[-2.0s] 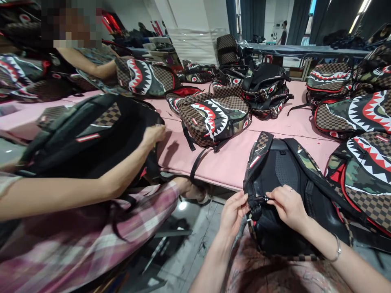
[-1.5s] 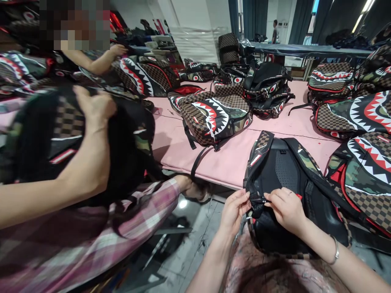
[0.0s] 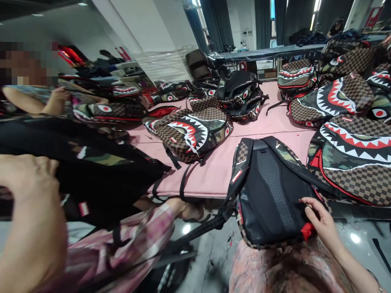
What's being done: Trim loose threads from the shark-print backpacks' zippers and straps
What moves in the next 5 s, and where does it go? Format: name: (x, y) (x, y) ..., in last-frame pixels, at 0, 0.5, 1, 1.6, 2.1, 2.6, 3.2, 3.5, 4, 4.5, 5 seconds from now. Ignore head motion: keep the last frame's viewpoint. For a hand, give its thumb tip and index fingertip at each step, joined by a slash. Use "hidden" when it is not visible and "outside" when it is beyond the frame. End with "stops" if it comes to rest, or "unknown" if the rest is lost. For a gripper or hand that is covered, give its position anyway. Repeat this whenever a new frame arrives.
small black thread snips: (307, 204) (280, 224) (277, 229) (291, 217) (275, 212) (271, 223) (273, 216) (246, 198) (248, 200) (243, 206) (245, 205)
right hand: (304, 209)/(302, 203) (284, 226)/(276, 221) (283, 228)/(275, 227) (285, 222)/(279, 219) (271, 217)/(272, 214) (279, 225)/(275, 225) (268, 224)/(266, 218) (245, 198)/(240, 201) (239, 206)/(238, 206) (239, 209)/(235, 211) (240, 211)/(242, 205)

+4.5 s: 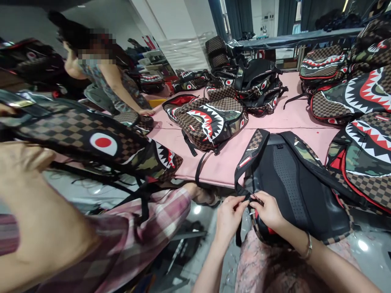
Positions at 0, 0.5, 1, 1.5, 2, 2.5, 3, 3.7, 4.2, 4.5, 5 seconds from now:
small black thread snips: (257, 199) (259, 199) (272, 199) (260, 205) (262, 204) (261, 204) (261, 202) (262, 201) (269, 197) (265, 202) (261, 203)
left hand: (247, 202)/(247, 199) (239, 197)/(245, 202) (250, 205)/(250, 203) (252, 205)/(251, 204) (248, 196)/(241, 210) (250, 197)/(243, 209) (251, 197)/(244, 210) (251, 197)/(245, 210) (255, 203)/(253, 206) (256, 206)/(254, 205) (256, 206)/(254, 205)
right hand: (253, 202)/(249, 203) (253, 204)/(256, 199) (270, 204)/(266, 199) (266, 208)/(260, 209) (267, 207)/(263, 203) (265, 207)/(261, 202) (264, 206)/(261, 200) (266, 204)/(262, 200) (271, 201)/(265, 197) (271, 205)/(268, 206) (267, 205)/(264, 200)

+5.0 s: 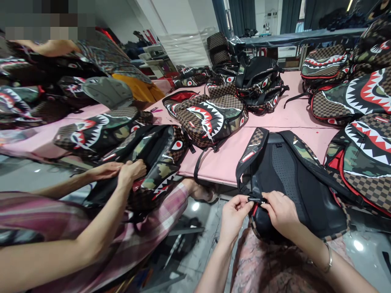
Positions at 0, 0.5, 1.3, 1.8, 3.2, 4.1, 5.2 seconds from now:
shark-print backpack with black padded back: (293, 186) (293, 186) (294, 186) (294, 186) (291, 187) (291, 191) (284, 188)
small black thread snips: (259, 200) (258, 198) (262, 200) (262, 201) (266, 198) (277, 196) (273, 172)
left hand: (254, 203)/(251, 202) (255, 203)/(252, 204) (256, 203)/(255, 204) (257, 202)/(255, 203) (255, 199)/(257, 200) (232, 180)/(233, 174) (262, 178)/(263, 174)
right hand: (265, 202)/(261, 197) (264, 202)/(261, 194) (268, 204)/(265, 198) (265, 203)/(263, 203) (272, 201)/(267, 200) (275, 199)/(273, 198) (272, 174)/(273, 177)

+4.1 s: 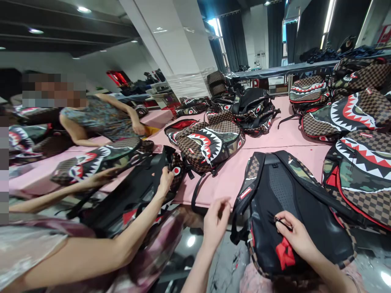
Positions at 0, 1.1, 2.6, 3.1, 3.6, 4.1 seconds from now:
shark-print backpack with black padded back: (292, 213) (285, 210) (271, 206) stops
small black thread snips: (279, 220) (272, 194) (260, 181) (258, 181) (258, 181) (252, 189)
left hand: (232, 207)/(233, 200) (262, 201)/(263, 196) (244, 210)/(247, 200) (244, 211)/(247, 202) (246, 210)/(248, 201) (248, 211)/(250, 201)
right hand: (277, 224)/(275, 222) (271, 197)/(272, 199) (260, 185)/(261, 184) (257, 184)/(258, 183) (257, 187)/(258, 185) (250, 196)/(250, 193)

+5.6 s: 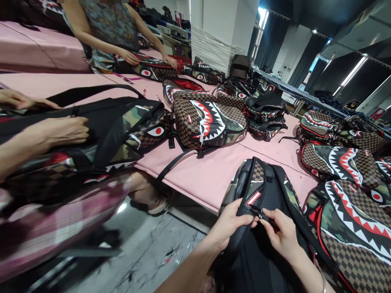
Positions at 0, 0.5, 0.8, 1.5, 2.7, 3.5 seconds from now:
small black thread snips: (260, 214) (261, 216) (261, 214) (264, 194) (252, 193) (261, 201)
left hand: (257, 219)/(256, 209) (260, 221)/(260, 208) (260, 222)/(260, 209) (242, 204)/(244, 201) (240, 201)/(243, 203) (224, 200)/(230, 200)
right hand: (264, 223)/(262, 216) (267, 226)/(264, 219) (266, 224)/(263, 217) (269, 193)/(265, 190) (253, 197)/(251, 194) (266, 200)/(265, 198)

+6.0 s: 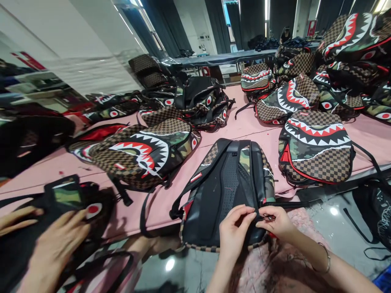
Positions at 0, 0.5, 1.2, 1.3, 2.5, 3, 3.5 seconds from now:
small black thread snips: (266, 216) (263, 206) (272, 219) (267, 230) (268, 202) (259, 202) (257, 205)
left hand: (252, 215)/(252, 213) (248, 210)/(248, 217) (252, 197)/(250, 205) (252, 198)/(247, 208) (244, 204)/(239, 203) stops
right hand: (254, 226)/(255, 221) (266, 207)/(265, 206) (268, 219)/(267, 220) (261, 219)/(266, 223) (271, 203)/(267, 200) (264, 200)/(263, 201) (263, 203)/(262, 204)

